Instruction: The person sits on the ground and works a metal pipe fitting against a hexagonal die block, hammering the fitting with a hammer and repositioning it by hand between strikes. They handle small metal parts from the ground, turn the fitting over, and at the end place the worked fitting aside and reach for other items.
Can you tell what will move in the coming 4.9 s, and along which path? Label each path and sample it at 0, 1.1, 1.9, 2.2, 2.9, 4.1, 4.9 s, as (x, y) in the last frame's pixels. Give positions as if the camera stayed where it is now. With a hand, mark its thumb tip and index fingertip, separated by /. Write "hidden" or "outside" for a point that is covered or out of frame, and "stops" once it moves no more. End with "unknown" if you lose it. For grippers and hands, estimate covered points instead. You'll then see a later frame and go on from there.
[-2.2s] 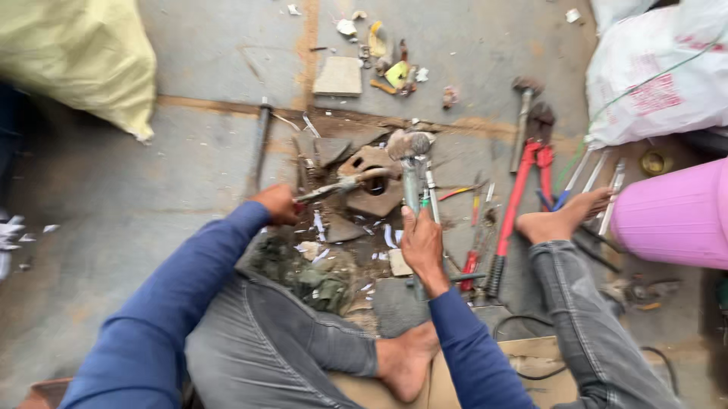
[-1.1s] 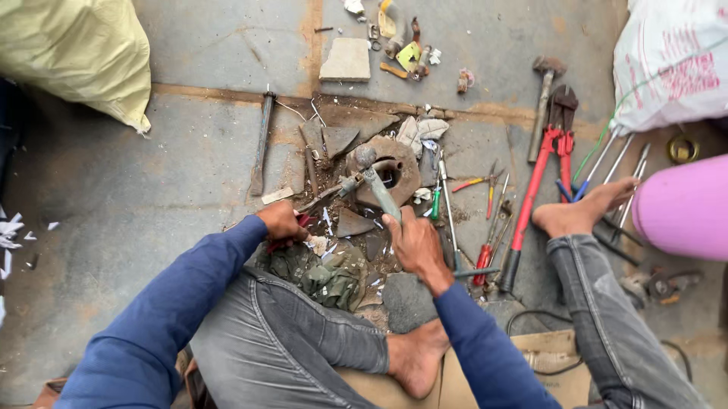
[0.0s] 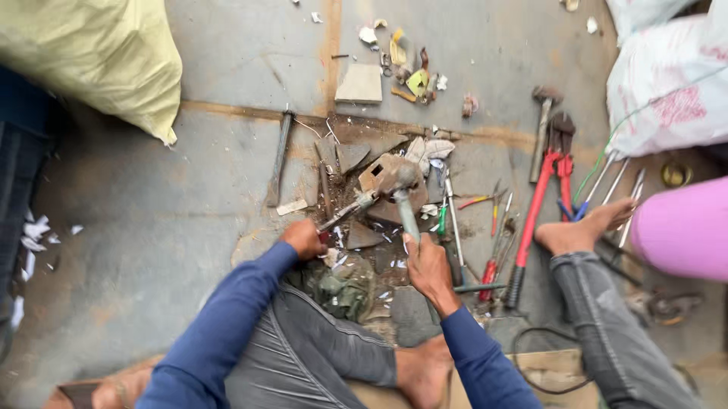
hammer with steel pipe handle: (407, 214) (396, 231) (421, 235) (468, 211) (415, 284) (399, 288) (399, 288)
red-handled pliers: (336, 220) (334, 223) (332, 222) (333, 222) (331, 207) (324, 171) (328, 174)
metal tap body fitting: (366, 200) (363, 205) (364, 200) (364, 203) (366, 189) (354, 145) (364, 146)
curved metal spout pipe: hidden hidden (390, 182) (392, 183) (394, 178) (465, 196) (481, 141)
left hand: (327, 247)/(317, 239) (331, 250)/(320, 243) (333, 250)/(321, 242) (332, 254)/(315, 251) (315, 229)/(313, 217) (327, 195)/(315, 190) (331, 194)/(323, 186)
right hand: (405, 233)/(416, 242) (396, 242)/(412, 246) (420, 251)/(422, 264) (441, 245)/(440, 242) (405, 282)/(405, 299) (455, 172)/(462, 165) (399, 202)/(408, 202)

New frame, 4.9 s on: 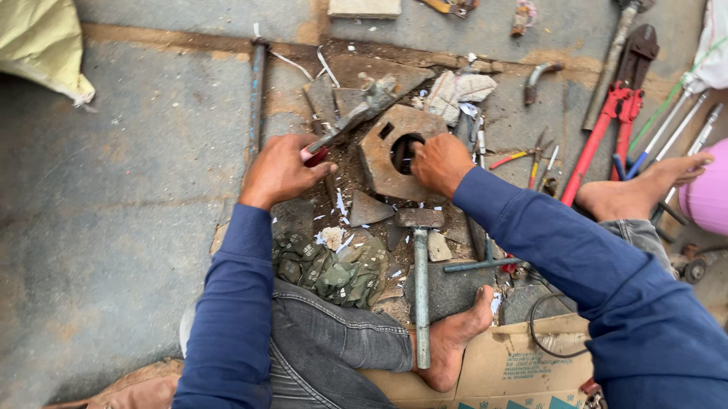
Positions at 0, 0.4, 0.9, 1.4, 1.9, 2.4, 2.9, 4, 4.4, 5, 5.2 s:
red-handled pliers: (329, 137) (331, 138) (333, 137) (335, 136) (336, 147) (348, 171) (351, 171) (335, 151) (334, 148) (332, 141) (332, 141)
metal tap body fitting: (379, 95) (380, 92) (380, 95) (379, 99) (386, 112) (411, 152) (456, 135) (540, 137) (543, 138) (522, 131) (501, 150)
left hand: (335, 169)/(323, 153) (336, 167)/(324, 151) (335, 169)/(324, 153) (333, 169)/(320, 158) (337, 178)/(324, 166) (349, 201)/(336, 190) (352, 195)/(360, 179) (333, 176)/(326, 154) (334, 175)/(323, 152) (328, 171)/(325, 155) (329, 170)/(326, 156)
right hand: (418, 161)/(429, 159) (429, 168)/(441, 167) (424, 168)/(435, 169) (437, 173)/(441, 164) (473, 188)/(466, 178) (412, 175)/(417, 139) (464, 140)/(451, 138) (531, 124)/(544, 117) (531, 127)/(548, 122) (538, 135)/(533, 125) (528, 157)/(512, 141)

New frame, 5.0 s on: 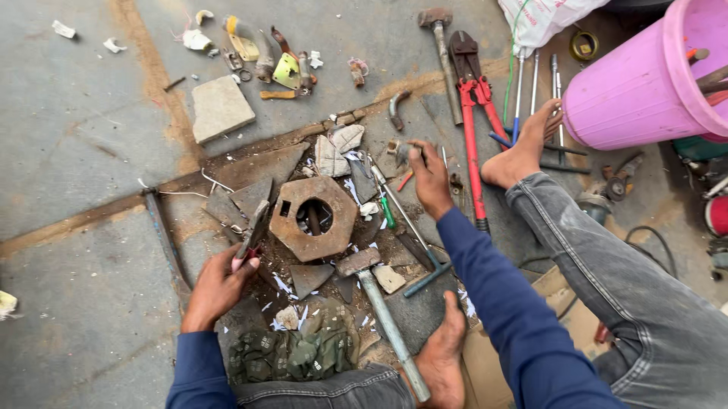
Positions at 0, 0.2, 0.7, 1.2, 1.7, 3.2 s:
red-handled pliers: (250, 235) (249, 236) (253, 234) (255, 232) (256, 234) (249, 270)
metal tap body fitting: (399, 152) (383, 178) (372, 216) (370, 214) (368, 213) outside
left hand: (256, 262)/(251, 249) (256, 261)/(252, 250) (259, 259)/(251, 248) (259, 260)/(253, 249) (259, 260)/(255, 250) (274, 272)/(261, 260)
right hand: (411, 151)/(406, 144) (405, 174)/(388, 167) (397, 205)/(375, 200) (396, 207)/(366, 217) (387, 213)/(356, 226) outside

